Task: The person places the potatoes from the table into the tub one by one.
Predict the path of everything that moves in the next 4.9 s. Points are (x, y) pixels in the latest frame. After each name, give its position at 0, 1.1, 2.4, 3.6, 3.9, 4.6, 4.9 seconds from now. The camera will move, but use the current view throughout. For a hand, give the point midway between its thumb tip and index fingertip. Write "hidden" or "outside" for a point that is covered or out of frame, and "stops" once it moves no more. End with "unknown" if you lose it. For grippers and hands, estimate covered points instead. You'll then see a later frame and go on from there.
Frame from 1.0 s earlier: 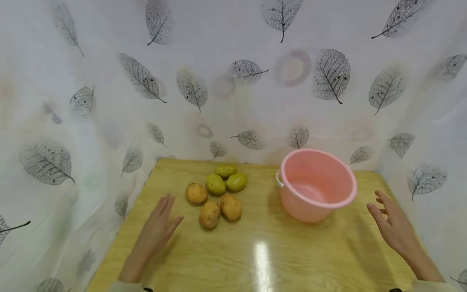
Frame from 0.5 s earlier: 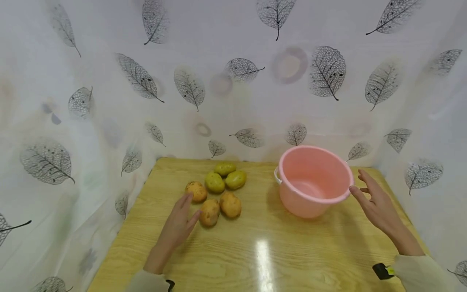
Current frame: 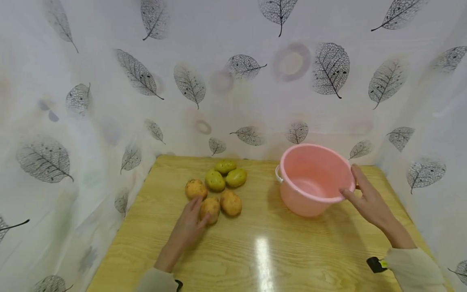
yellow-brown potato: (209, 211) (212, 209) (211, 198) (234, 175) (240, 171) (261, 163) (276, 161)
left hand: (205, 205) (211, 210) (209, 198) (233, 175) (239, 170) (261, 160) (276, 160)

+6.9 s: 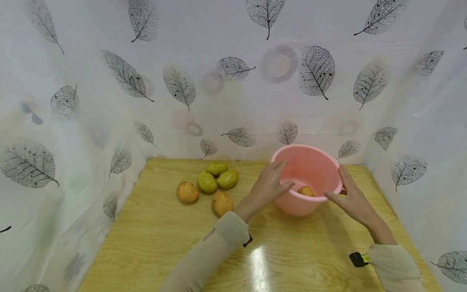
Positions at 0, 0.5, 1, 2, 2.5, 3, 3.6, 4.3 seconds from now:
left hand: (290, 172) (270, 169) (239, 167) (183, 172) (177, 184) (180, 193) (184, 192) (186, 193)

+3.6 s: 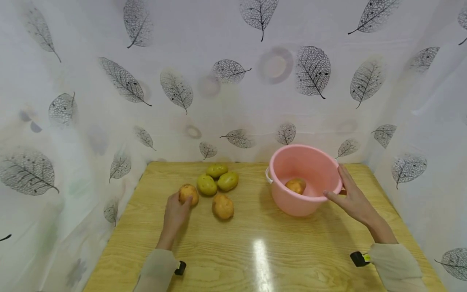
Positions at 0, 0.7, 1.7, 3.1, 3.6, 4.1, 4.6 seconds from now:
yellow-brown potato: (188, 195) (189, 194) (189, 194) (179, 178) (177, 170) (173, 162) (172, 159)
left hand: (184, 195) (186, 196) (185, 196) (175, 178) (174, 169) (170, 161) (169, 159)

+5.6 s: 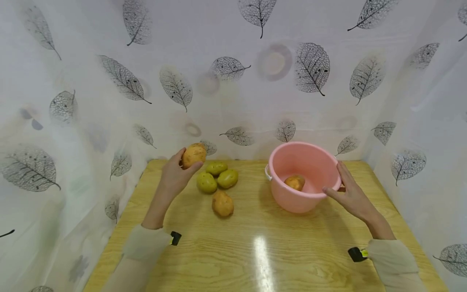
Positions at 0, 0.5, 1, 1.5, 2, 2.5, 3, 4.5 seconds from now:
yellow-brown potato: (194, 156) (213, 154) (236, 153) (261, 153) (281, 155) (301, 160) (314, 165) (307, 189)
left hand: (191, 155) (211, 153) (236, 153) (261, 152) (284, 155) (304, 159) (315, 166) (305, 169)

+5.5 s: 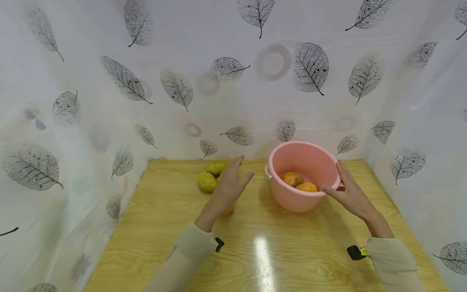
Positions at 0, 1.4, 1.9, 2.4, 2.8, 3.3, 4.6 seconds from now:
yellow-brown potato: (230, 209) (230, 209) (223, 203) (225, 202) (228, 201) (230, 200) (224, 193)
left hand: (248, 164) (217, 188) (217, 201) (220, 202) (225, 200) (229, 201) (223, 194)

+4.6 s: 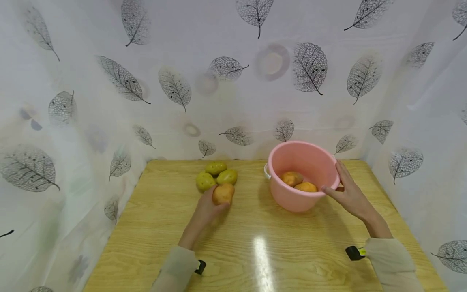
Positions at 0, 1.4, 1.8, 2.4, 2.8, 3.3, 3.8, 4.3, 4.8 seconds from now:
yellow-brown potato: (223, 194) (211, 163) (207, 155) (205, 151) (215, 150) (235, 150) (259, 152) (281, 156) (288, 158)
left hand: (222, 195) (210, 163) (207, 154) (205, 150) (216, 150) (235, 150) (260, 152) (284, 156) (293, 156)

